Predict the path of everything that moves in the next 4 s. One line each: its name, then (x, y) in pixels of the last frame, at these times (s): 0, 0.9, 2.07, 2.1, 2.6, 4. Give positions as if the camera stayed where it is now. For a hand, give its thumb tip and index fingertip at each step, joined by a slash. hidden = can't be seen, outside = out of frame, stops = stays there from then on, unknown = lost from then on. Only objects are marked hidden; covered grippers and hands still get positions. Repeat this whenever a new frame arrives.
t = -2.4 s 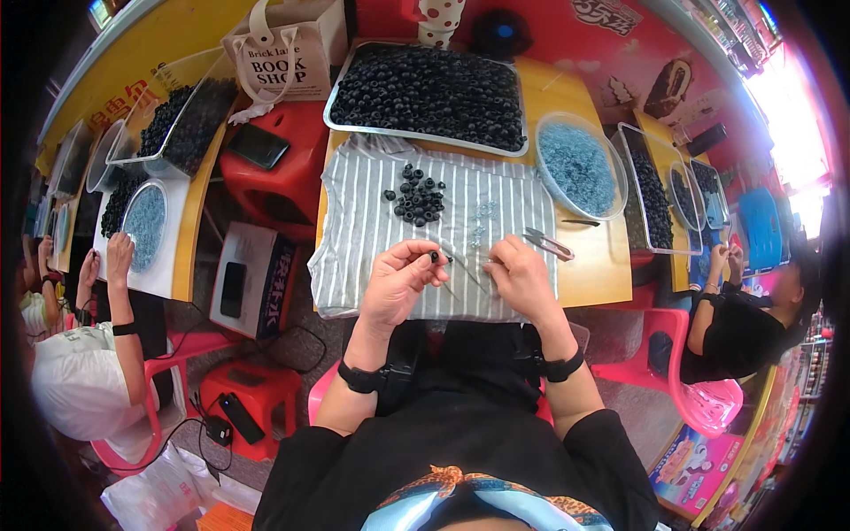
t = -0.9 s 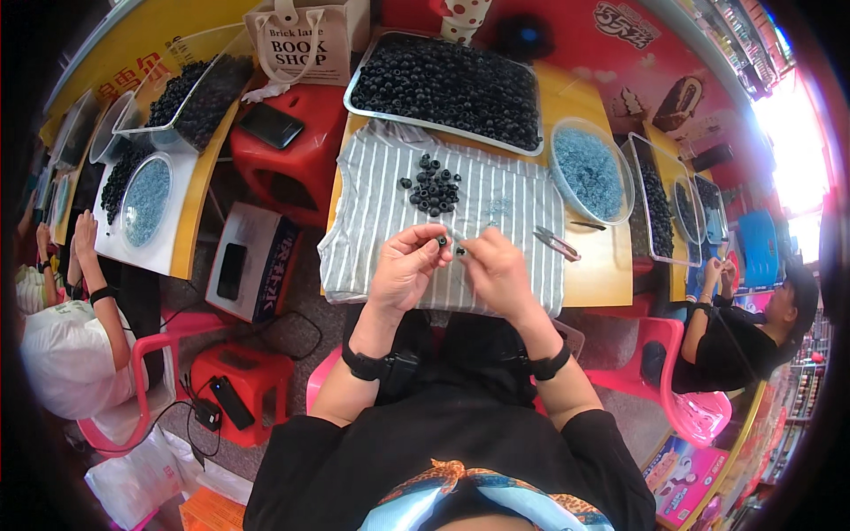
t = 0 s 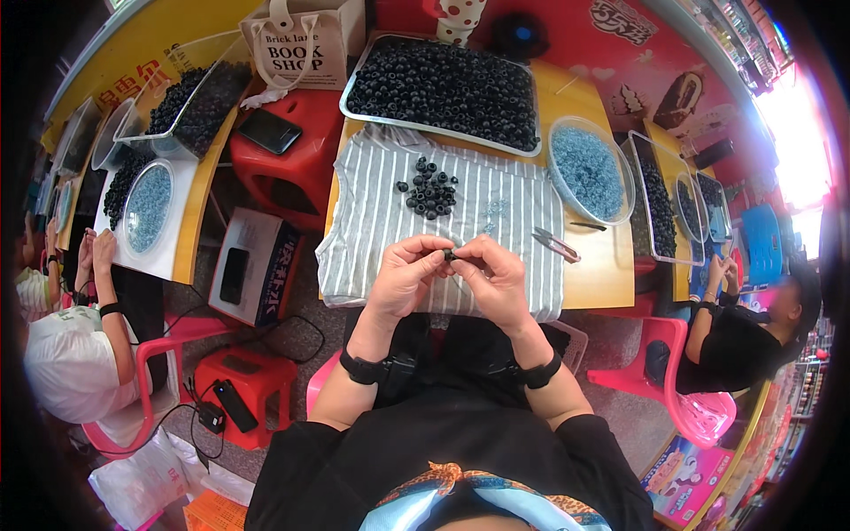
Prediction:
black plastic ring: hidden hidden (446, 211) (445, 212) (453, 258) hidden
left hand: (437, 255)/(447, 243) (440, 266)/(443, 230) (440, 252)/(447, 247) (440, 251)/(446, 247) (442, 255)/(452, 242) (457, 256)/(456, 237)
right hand: (458, 263)/(457, 257) (450, 280)/(437, 261) (454, 218)/(453, 208) (450, 217)/(449, 206) (454, 268)/(451, 249) (492, 257)/(494, 252)

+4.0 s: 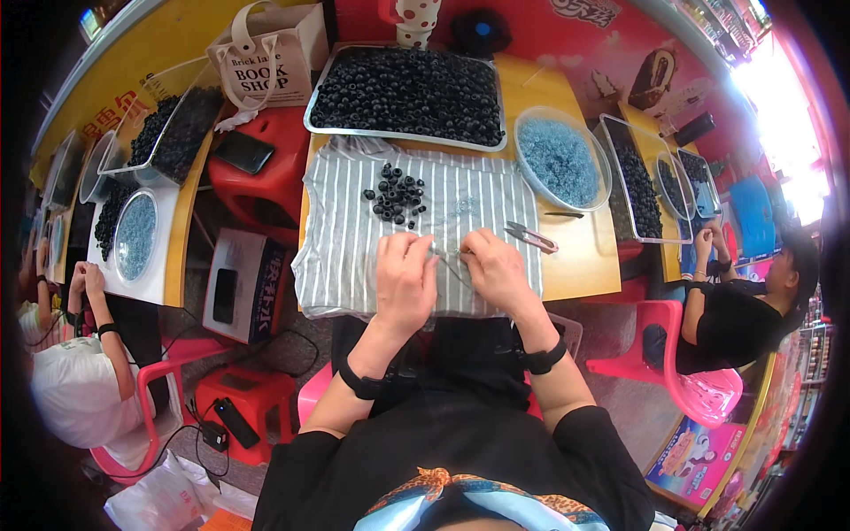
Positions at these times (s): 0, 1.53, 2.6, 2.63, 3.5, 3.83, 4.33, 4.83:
left hand: (430, 258)/(426, 239) (458, 262)/(457, 253) (460, 267)/(466, 254) (460, 267)/(465, 255) (463, 274)/(465, 268) (463, 277)/(459, 272) (467, 275)/(457, 275) (451, 262)/(453, 254)
right hand: (466, 255)/(468, 250) (477, 262)/(472, 260) (477, 267)/(473, 266) (477, 267)/(473, 266) (481, 276)/(478, 273) (481, 278)/(478, 276) (479, 277)/(480, 272) (483, 272)/(481, 267)

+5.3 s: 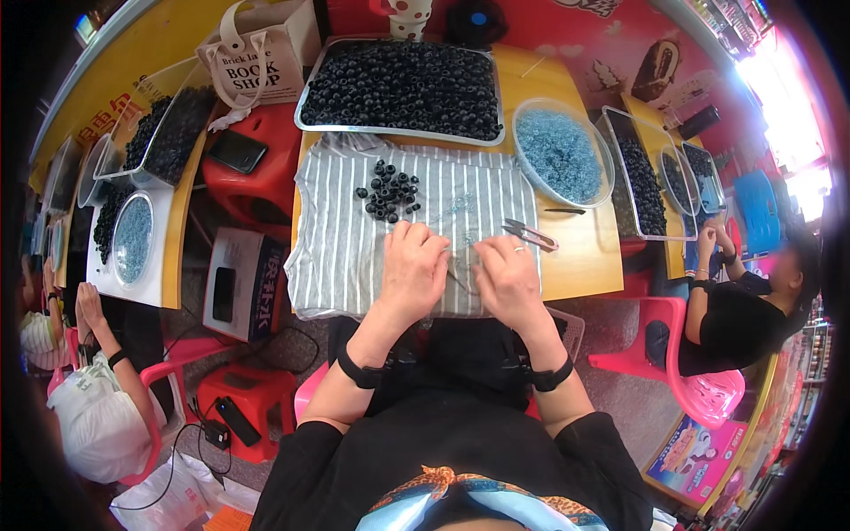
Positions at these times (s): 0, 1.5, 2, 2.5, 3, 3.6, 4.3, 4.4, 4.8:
left hand: (443, 254)/(447, 246) (460, 239)/(461, 238) (454, 240)/(455, 239) (463, 252)/(470, 247) (467, 255)/(470, 248) (471, 261)/(472, 255) (471, 258)/(469, 255) (472, 255)/(467, 256) (472, 252)/(471, 248)
right hand: (479, 268)/(479, 253) (478, 251)/(480, 248) (476, 256)/(477, 250) (479, 255)/(475, 251) (483, 255)/(479, 251) stops

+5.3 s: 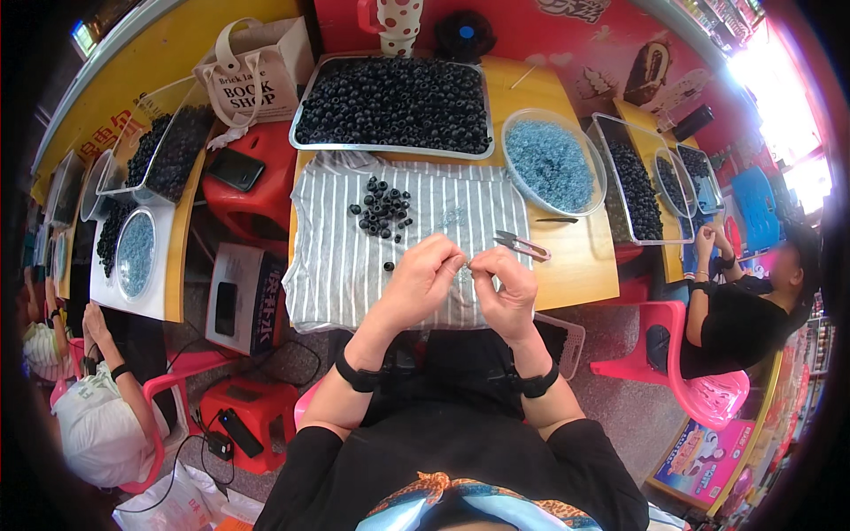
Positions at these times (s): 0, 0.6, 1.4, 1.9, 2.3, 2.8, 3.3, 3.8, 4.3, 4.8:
black plastic ring: (389, 265) (389, 265) (389, 265) (390, 262) (391, 260) (421, 279) (432, 297) (411, 283) stops
left hand: (460, 263)/(457, 263) (465, 245)/(464, 265) (465, 264)/(465, 261) (408, 258)/(411, 252) (392, 274)/(392, 259) (424, 286)/(423, 270) (432, 304)/(434, 291) (410, 292)/(414, 280) (404, 284)/(412, 270) (406, 280)/(413, 266)
right hand: (478, 270)/(476, 267) (481, 265)/(480, 262) (480, 265)/(479, 263) (493, 267)/(490, 266) (496, 276)/(491, 272) (448, 286)/(449, 283) (443, 300)/(446, 297) (432, 251)/(433, 247) (429, 252)/(431, 246) (424, 287)/(423, 282)

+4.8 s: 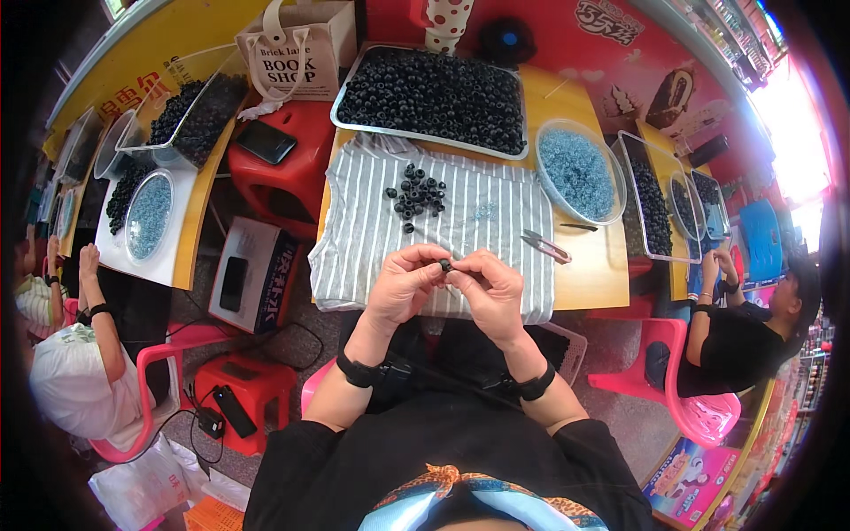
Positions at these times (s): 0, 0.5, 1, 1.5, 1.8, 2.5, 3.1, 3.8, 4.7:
black plastic ring: (408, 228) (408, 228) (408, 228) (408, 228) (405, 231) (452, 272) (442, 257) (441, 257) (431, 249)
left hand: (435, 267)/(443, 253) (439, 274)/(447, 243) (444, 269)/(458, 249) (437, 265)/(447, 260) (446, 281)/(448, 282) (438, 272)/(454, 261) (433, 252)/(446, 248) (433, 252)/(447, 248) (428, 250)/(440, 240)
right hand: (452, 274)/(453, 270) (448, 285)/(444, 268) (563, 242)/(567, 232) (538, 222)/(540, 209) (419, 240)/(417, 228) (456, 277)/(460, 274) (463, 245)/(467, 240) (452, 261)/(451, 258) (446, 219)/(444, 213)

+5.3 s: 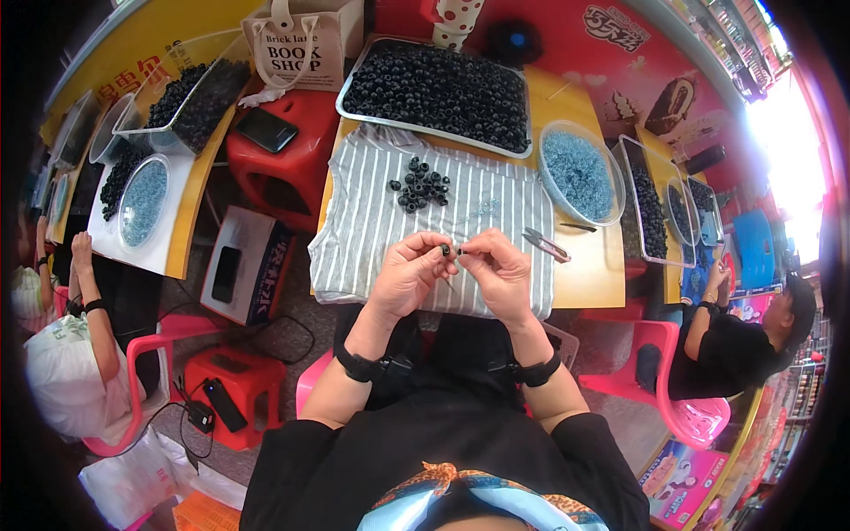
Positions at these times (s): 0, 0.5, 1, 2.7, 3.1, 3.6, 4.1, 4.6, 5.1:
black plastic ring: hidden hidden hidden hidden hidden hidden hidden (426, 208) (447, 250)
right hand: (465, 257)/(464, 251) (460, 261)/(458, 257) (453, 266)/(456, 263) (455, 270)/(462, 265) (455, 268)/(462, 263) (444, 276)/(440, 252) (657, 223)/(660, 218) (435, 215)/(431, 204) (455, 256)/(450, 242)

